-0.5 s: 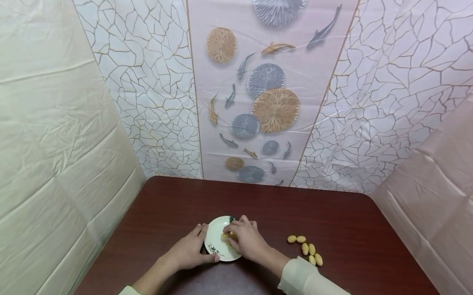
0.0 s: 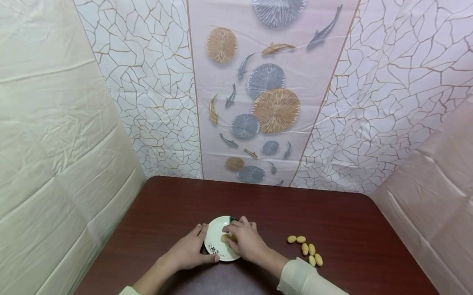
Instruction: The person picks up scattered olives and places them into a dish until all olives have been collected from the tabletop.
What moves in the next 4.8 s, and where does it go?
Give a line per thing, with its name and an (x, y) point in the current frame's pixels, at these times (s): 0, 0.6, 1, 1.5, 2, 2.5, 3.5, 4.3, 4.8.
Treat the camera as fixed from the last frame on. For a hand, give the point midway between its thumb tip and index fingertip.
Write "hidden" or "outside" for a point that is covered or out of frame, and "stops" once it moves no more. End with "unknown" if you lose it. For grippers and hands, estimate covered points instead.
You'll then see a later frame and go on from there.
right hand: (228, 235) (239, 236) (248, 239) (259, 243) (267, 244) (281, 245) (294, 242) (294, 240) (290, 237)

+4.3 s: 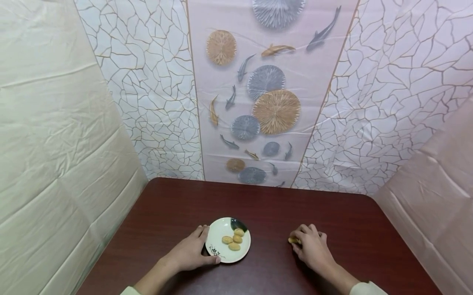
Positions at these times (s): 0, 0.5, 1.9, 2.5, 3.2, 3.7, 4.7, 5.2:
yellow olive: (293, 240) (290, 238) (255, 231) (243, 232) (234, 231) (231, 230) (228, 233) (229, 234)
right hand: (295, 241) (291, 238) (257, 232) (247, 232) (236, 231) (233, 230) (231, 231) (235, 229)

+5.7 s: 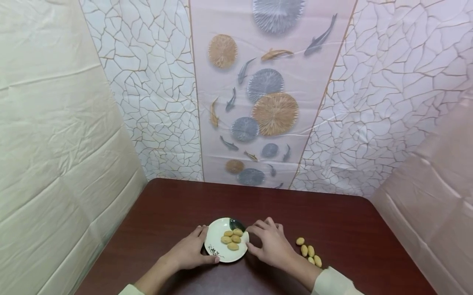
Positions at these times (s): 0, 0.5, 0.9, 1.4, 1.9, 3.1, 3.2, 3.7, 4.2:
yellow olive: (304, 250) (304, 250) (304, 250) (304, 250) (304, 250) (296, 248) (292, 246) (272, 245) (253, 244)
right hand: (250, 236) (275, 240) (294, 244) (300, 249) (304, 252) (296, 248) (292, 247) (274, 245) (255, 244)

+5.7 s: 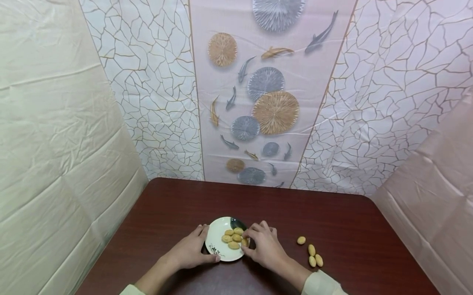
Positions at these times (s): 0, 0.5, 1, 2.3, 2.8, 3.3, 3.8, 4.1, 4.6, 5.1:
yellow olive: (302, 240) (302, 240) (302, 240) (302, 240) (302, 240) (302, 241) (302, 241) (297, 241) (277, 241) (256, 243)
right hand: (246, 242) (246, 243) (252, 240) (287, 240) (297, 242) (302, 240) (301, 240) (297, 242) (279, 242) (257, 244)

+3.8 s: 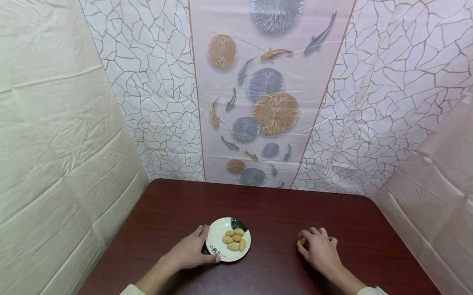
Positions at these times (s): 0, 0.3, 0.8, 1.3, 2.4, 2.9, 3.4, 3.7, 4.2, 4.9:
yellow olive: (302, 241) (297, 241) (278, 242) (256, 243) (227, 247) stops
right hand: (301, 241) (297, 242) (279, 242) (257, 244) (230, 247) (231, 247) (256, 241) (275, 243) (300, 245) (310, 248)

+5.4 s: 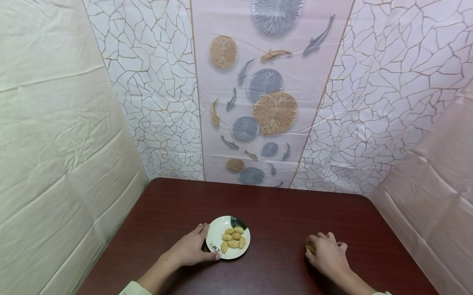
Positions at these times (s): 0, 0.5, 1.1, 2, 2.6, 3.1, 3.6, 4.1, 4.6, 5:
yellow olive: (311, 248) (299, 245) (272, 241) (245, 230) (235, 223) (231, 222) stops
right hand: (309, 247) (299, 244) (273, 239) (247, 230) (236, 223) (233, 221) (235, 221) (248, 230) (270, 238) (289, 243)

